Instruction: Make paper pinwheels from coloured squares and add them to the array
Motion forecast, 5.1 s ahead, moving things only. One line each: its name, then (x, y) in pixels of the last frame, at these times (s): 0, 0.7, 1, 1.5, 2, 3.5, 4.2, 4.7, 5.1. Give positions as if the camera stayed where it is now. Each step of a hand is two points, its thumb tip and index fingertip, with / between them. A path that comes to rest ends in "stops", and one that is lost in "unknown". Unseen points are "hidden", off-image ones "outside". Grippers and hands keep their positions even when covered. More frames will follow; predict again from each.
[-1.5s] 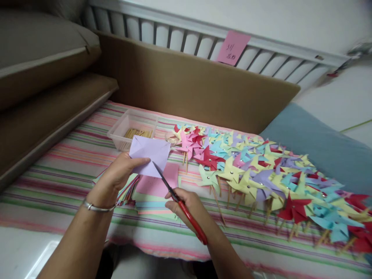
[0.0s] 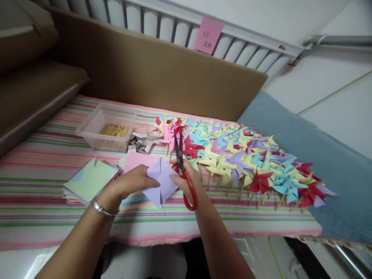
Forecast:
purple paper square: (162, 181) (147, 156) (124, 151) (123, 152) (125, 153) (128, 161) (163, 169) (141, 161) (123, 155)
red-handled scissors: (183, 172) (179, 171) (166, 189) (162, 194) (161, 194) (179, 175) (186, 166) (172, 179) (166, 192)
left hand: (161, 184)/(162, 183) (150, 157)/(148, 151) (126, 152)/(126, 148) (125, 153)/(126, 148) (127, 153)/(127, 148) (125, 164)/(129, 159) (160, 165)/(162, 165) unknown
right hand: (172, 175)/(172, 163) (168, 171)/(168, 162) (152, 192)/(149, 183) (147, 198)/(147, 196) (146, 197)/(147, 195) (168, 177)/(167, 169) (174, 167)/(177, 157) (159, 181)/(158, 171) (152, 197)/(149, 190)

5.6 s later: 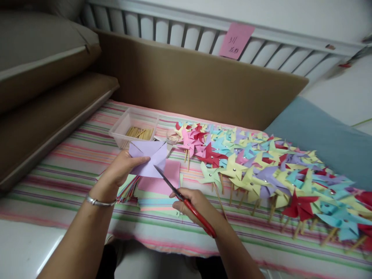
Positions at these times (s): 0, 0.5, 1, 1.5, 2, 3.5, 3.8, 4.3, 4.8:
purple paper square: (150, 157) (151, 158) (152, 159) (151, 158) (145, 154) (197, 168) (194, 173) (178, 175) (169, 167)
left hand: (152, 158)/(152, 150) (153, 160)/(153, 152) (153, 159)/(153, 152) (152, 160)/(153, 153) (148, 156)/(147, 150) (186, 168)/(186, 160) (180, 158)/(191, 168) (176, 167)/(179, 165) unknown
right hand: (173, 205)/(170, 201) (171, 204)/(169, 200) (171, 204)/(169, 200) (170, 203)/(170, 201) (173, 205)/(171, 199) (202, 171)/(201, 172) (204, 178)/(193, 179) (198, 181)/(183, 180) (180, 188)/(173, 174)

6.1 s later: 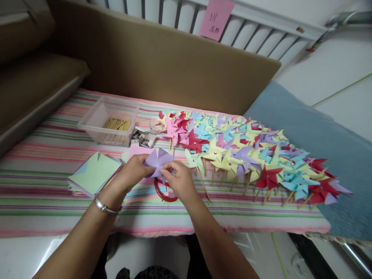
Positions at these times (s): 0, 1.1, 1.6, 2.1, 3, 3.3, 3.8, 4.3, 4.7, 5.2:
purple paper square: (159, 163) (166, 173) (165, 175) (170, 161) (146, 153) (146, 155) (159, 161) (160, 162) (160, 163) (168, 180)
left hand: (157, 170)/(157, 168) (162, 178)/(169, 166) (162, 178)/(168, 163) (169, 163)/(168, 159) (148, 155)/(143, 154) (147, 155)/(142, 155) (160, 165)/(158, 165) (161, 166)/(159, 165) (159, 167)/(157, 166) (165, 183)/(166, 184)
right hand: (161, 169)/(162, 172) (166, 177)/(164, 154) (166, 178)/(162, 156) (171, 160)/(175, 149) (168, 166)/(164, 154) (159, 169)/(154, 168) (162, 166)/(161, 168) (163, 166)/(163, 167) (166, 166)/(168, 155) (168, 179)/(162, 163)

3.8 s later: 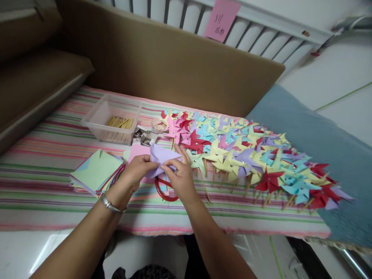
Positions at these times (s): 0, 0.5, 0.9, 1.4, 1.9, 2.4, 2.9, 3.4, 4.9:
purple paper square: (161, 160) (161, 161) (162, 162) (169, 180) (172, 168) (169, 165) (149, 155) (159, 162) (161, 166)
left hand: (161, 164)/(159, 164) (163, 165)/(161, 164) (160, 166)/(159, 165) (167, 183)/(168, 183) (167, 164)/(166, 158) (172, 163)/(170, 163) (153, 155)/(149, 155) (162, 163)/(159, 163) (163, 167)/(160, 169)
right hand: (163, 165)/(163, 167) (165, 165)/(164, 166) (167, 165)/(169, 155) (169, 178)/(163, 162) (174, 165)/(174, 154) (171, 161)/(174, 151) (168, 167)/(160, 162) (164, 165)/(162, 167) (175, 159)/(182, 145)

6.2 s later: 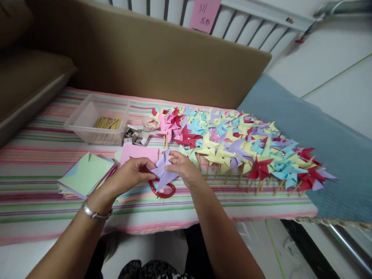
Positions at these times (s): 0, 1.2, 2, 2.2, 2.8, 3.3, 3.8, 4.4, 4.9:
purple paper square: (164, 170) (163, 162) (159, 162) (156, 162) (136, 156) (139, 157) (138, 157) (142, 158) (149, 162)
left hand: (159, 178)/(157, 173) (158, 162)/(153, 148) (162, 162)/(161, 160) (158, 161)/(156, 160) (139, 155)/(135, 155) (142, 155)/(138, 156) (141, 156)/(136, 156) (144, 159)/(143, 156) (152, 161)/(150, 159)
right hand: (164, 168)/(163, 155) (165, 161)/(167, 153) (160, 161)/(164, 154) (158, 161)/(162, 152) (150, 169)/(148, 155) (157, 166)/(149, 155) (150, 169)/(144, 164) (152, 167)/(149, 168) (154, 165)/(153, 167)

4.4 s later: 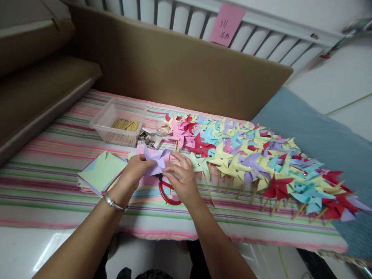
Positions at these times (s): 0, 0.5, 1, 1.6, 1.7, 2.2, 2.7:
purple paper square: (156, 161) (162, 166) (164, 167) (165, 168) (165, 166) (158, 156) (164, 160)
left hand: (158, 162)/(156, 160) (165, 165)/(163, 163) (166, 170)/(166, 167) (170, 170)/(167, 167) (169, 168)/(165, 166) (162, 158)/(159, 159) (165, 161)/(164, 161)
right hand: (165, 171)/(162, 171) (167, 170)/(166, 172) (168, 169)/(168, 171) (170, 170)/(169, 172) (171, 168)/(169, 168) (172, 165)/(168, 161) (165, 166)/(165, 163)

